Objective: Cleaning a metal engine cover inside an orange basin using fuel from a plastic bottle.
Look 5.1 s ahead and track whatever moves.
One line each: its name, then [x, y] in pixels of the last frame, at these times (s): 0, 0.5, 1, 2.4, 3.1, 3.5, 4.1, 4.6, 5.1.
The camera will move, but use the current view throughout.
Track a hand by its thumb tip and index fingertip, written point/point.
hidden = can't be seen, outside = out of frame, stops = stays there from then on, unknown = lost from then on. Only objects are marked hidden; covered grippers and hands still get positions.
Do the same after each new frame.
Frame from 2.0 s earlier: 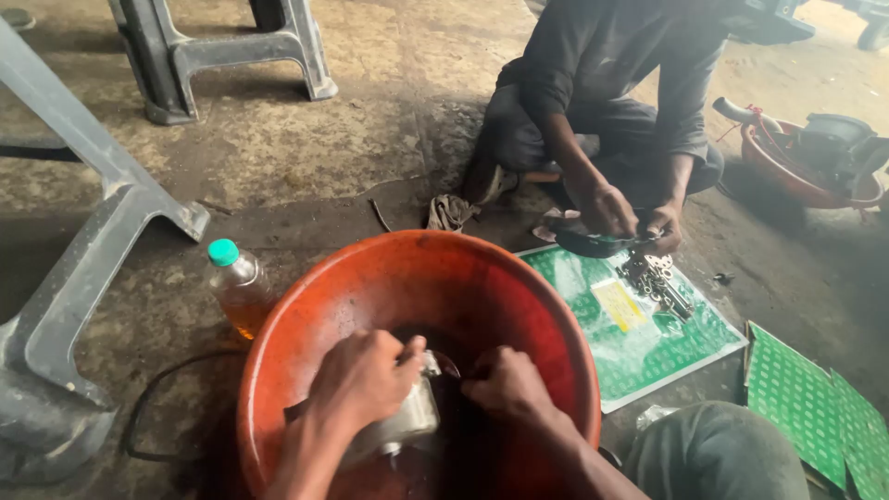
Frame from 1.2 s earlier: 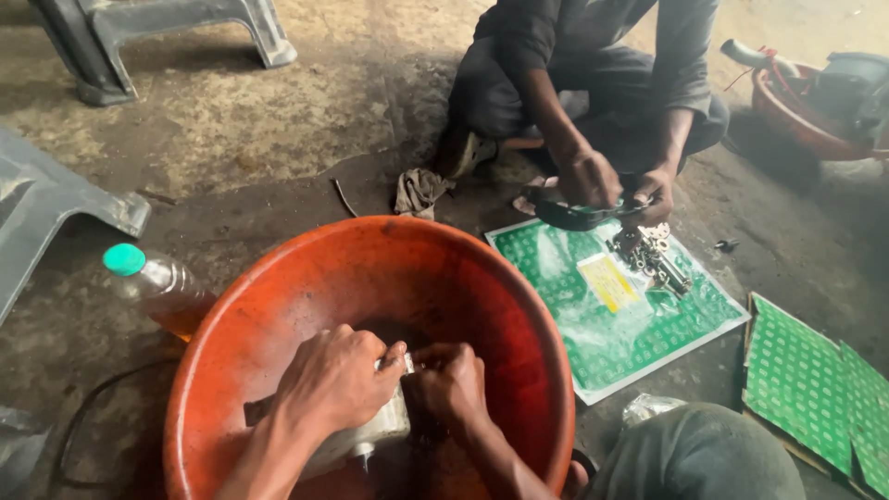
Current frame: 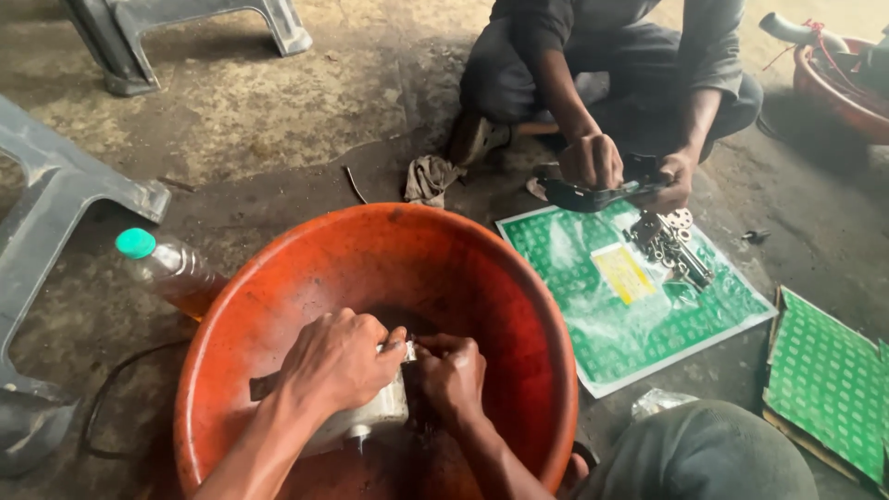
silver metal engine cover: [368, 403] [372, 398] [372, 402] [370, 402] [388, 412] [361, 435] [359, 441] [356, 439] [360, 453]
small dark pointed scraper: [421, 347] [422, 358] [422, 353] [421, 355] [424, 328] [397, 356] [394, 366] [404, 372] [383, 365]
left hand: [404, 335]/[372, 360] [403, 330]/[370, 361] [407, 330]/[375, 356] [401, 338]/[372, 366] [329, 386]/[317, 425] [305, 363]/[317, 379] [336, 356]/[320, 408] [338, 361]/[319, 409] [344, 369]/[335, 401]
right hand: [421, 347]/[421, 339] [414, 357]/[416, 350] [417, 353]/[415, 343] [416, 358]/[427, 374] [423, 324]/[422, 291] [393, 366]/[387, 328] [395, 382]/[383, 335] [399, 372]/[395, 326] [376, 372]/[377, 340]

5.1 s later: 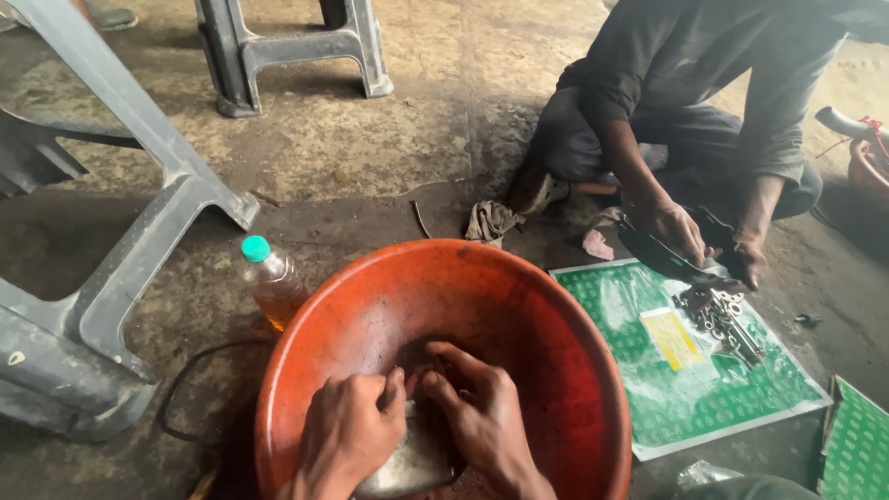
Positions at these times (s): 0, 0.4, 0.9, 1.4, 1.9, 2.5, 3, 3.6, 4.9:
silver metal engine cover: [408, 453] [411, 440] [415, 431] [411, 418] [410, 420] [428, 413] [425, 415] [423, 407] [422, 407]
small dark pointed scraper: [436, 375] [445, 376] hidden hidden hidden [489, 371] hidden hidden hidden
left hand: [402, 373]/[390, 402] [404, 366]/[392, 402] [401, 361]/[385, 402] [398, 343]/[385, 380] [401, 346]/[392, 378] [406, 350]/[396, 378] [407, 350]/[397, 374] [401, 342]/[392, 369] [407, 348]/[400, 363]
right hand: [430, 380]/[431, 352] [440, 387]/[435, 357] [465, 361]/[455, 334] [438, 380]/[460, 326] [450, 392]/[462, 327] [473, 362]/[494, 325] [465, 378]/[459, 336] [460, 395]/[451, 362] [466, 356]/[455, 327]

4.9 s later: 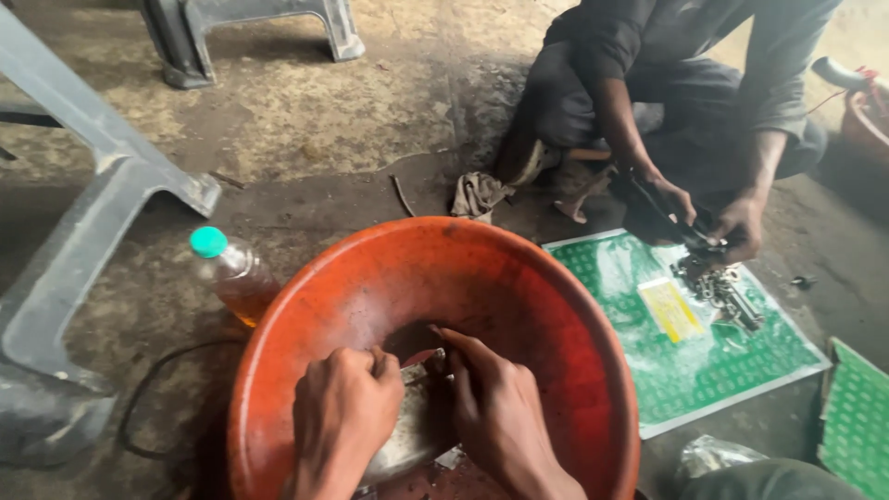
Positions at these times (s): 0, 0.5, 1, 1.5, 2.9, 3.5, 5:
left hand: [391, 355]/[384, 371] [384, 350]/[377, 379] [378, 354]/[378, 365] [382, 344]/[372, 383] [384, 361]/[373, 389] [379, 358]/[371, 396] [345, 466]/[320, 368]
right hand: [458, 362]/[444, 329] [479, 403]/[456, 339] [484, 441]/[456, 355] [460, 384]/[441, 324] [451, 394]/[444, 329] [534, 414]/[496, 339] [516, 360]/[480, 368]

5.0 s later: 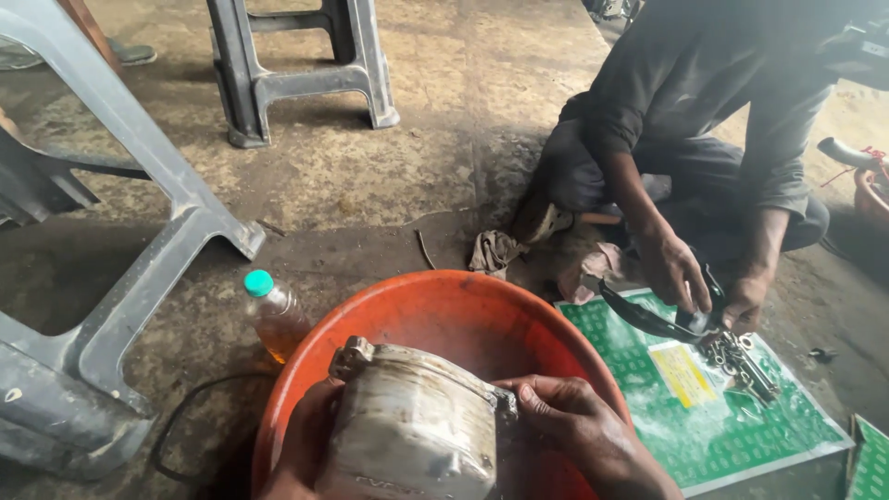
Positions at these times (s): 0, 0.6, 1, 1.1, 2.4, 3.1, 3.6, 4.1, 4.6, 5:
silver metal engine cover: [414, 428] [419, 436] [412, 472] [388, 448] [428, 452] [429, 452] [427, 450] [426, 456] [420, 440] [418, 437]
wide flat hacksaw blade: hidden hidden hidden outside [512, 379] [511, 380] [513, 380] [500, 391] [495, 398] [483, 406]
left hand: [364, 477]/[346, 389] [338, 364]/[364, 399] [426, 432]/[385, 470] [390, 398]/[359, 450] [439, 388]/[416, 425] [439, 391]/[414, 418] [436, 388]/[413, 413] [440, 386]/[416, 414] [438, 378]/[413, 416] [437, 378]/[416, 410]
right hand: [518, 391]/[487, 399] [511, 370]/[485, 385] [460, 383]/[445, 396] [483, 396]/[490, 393] [486, 400]/[482, 413] [485, 403]/[484, 410] [490, 403]/[484, 411] [480, 413]/[471, 417] [471, 448]/[476, 430] [451, 463]/[448, 439]

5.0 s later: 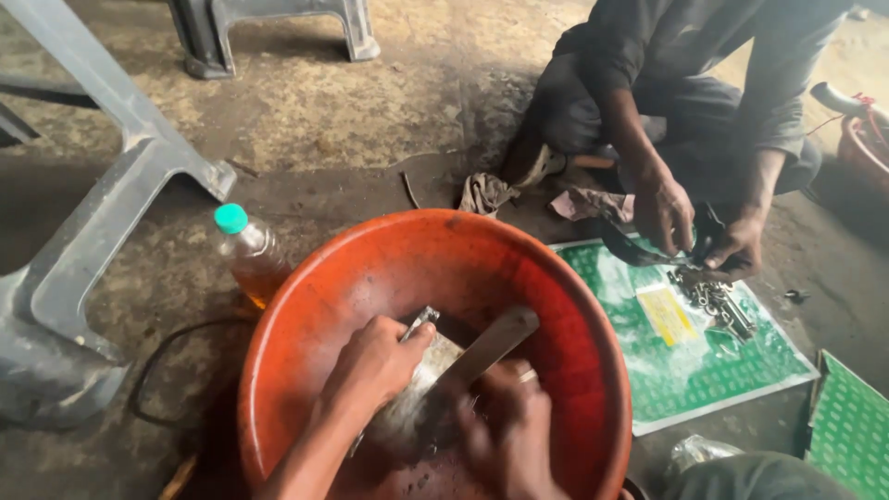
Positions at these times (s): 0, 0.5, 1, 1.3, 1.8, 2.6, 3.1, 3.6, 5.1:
silver metal engine cover: [413, 386] [414, 383] [412, 364] [412, 361] [413, 360] [411, 364] [426, 404] [430, 413] [425, 419]
wide flat hacksaw blade: [483, 353] [505, 357] [423, 375] [431, 367] [447, 353] [439, 366] [544, 306] [489, 302] [473, 303]
left hand: [432, 327]/[409, 361] [422, 320]/[427, 347] [422, 316]/[436, 347] [417, 314]/[434, 336] [416, 313]/[433, 335] [414, 314]/[435, 340] [403, 321]/[399, 346] [429, 328]/[411, 391] [431, 374]/[432, 368]
right hand: [449, 410]/[446, 387] [460, 385]/[460, 383] [391, 422]/[390, 405] [401, 413]/[401, 396] [419, 399]/[427, 383] [415, 401]/[425, 404] [501, 324]/[490, 327] [457, 331]/[457, 329] [461, 334]/[456, 346]

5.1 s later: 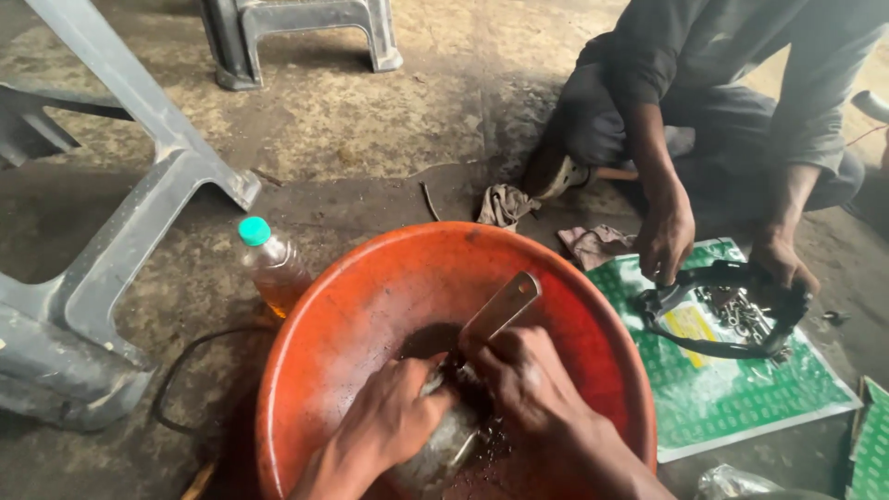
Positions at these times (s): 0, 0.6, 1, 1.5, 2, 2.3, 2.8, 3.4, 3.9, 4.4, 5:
silver metal engine cover: [444, 433] [455, 421] [459, 420] [467, 417] [470, 410] [468, 407] [469, 413] [461, 408] [462, 404] [468, 417] [471, 412]
wide flat hacksaw blade: [495, 317] [577, 294] [573, 290] [547, 305] [524, 296] [509, 291] [517, 309] [475, 311] [472, 324] [481, 337] [556, 362]
left hand: [452, 387]/[452, 381] [457, 388]/[447, 402] [462, 384]/[451, 379] [461, 399]/[449, 359] [459, 407]/[462, 387] [468, 379]/[454, 390] [467, 387]/[457, 396] [460, 385]/[459, 363] [456, 386]/[445, 339] [464, 390]/[460, 376] [464, 401]/[463, 359]
right hand: [482, 348]/[477, 359] [536, 324]/[535, 313] [535, 320]/[525, 313] [578, 243]/[554, 259] [617, 191]/[592, 262] [581, 196]/[564, 265] [561, 207]/[561, 266] [534, 216]/[531, 276] [529, 221]/[497, 277] [527, 235]/[508, 282] [611, 294]/[571, 306]

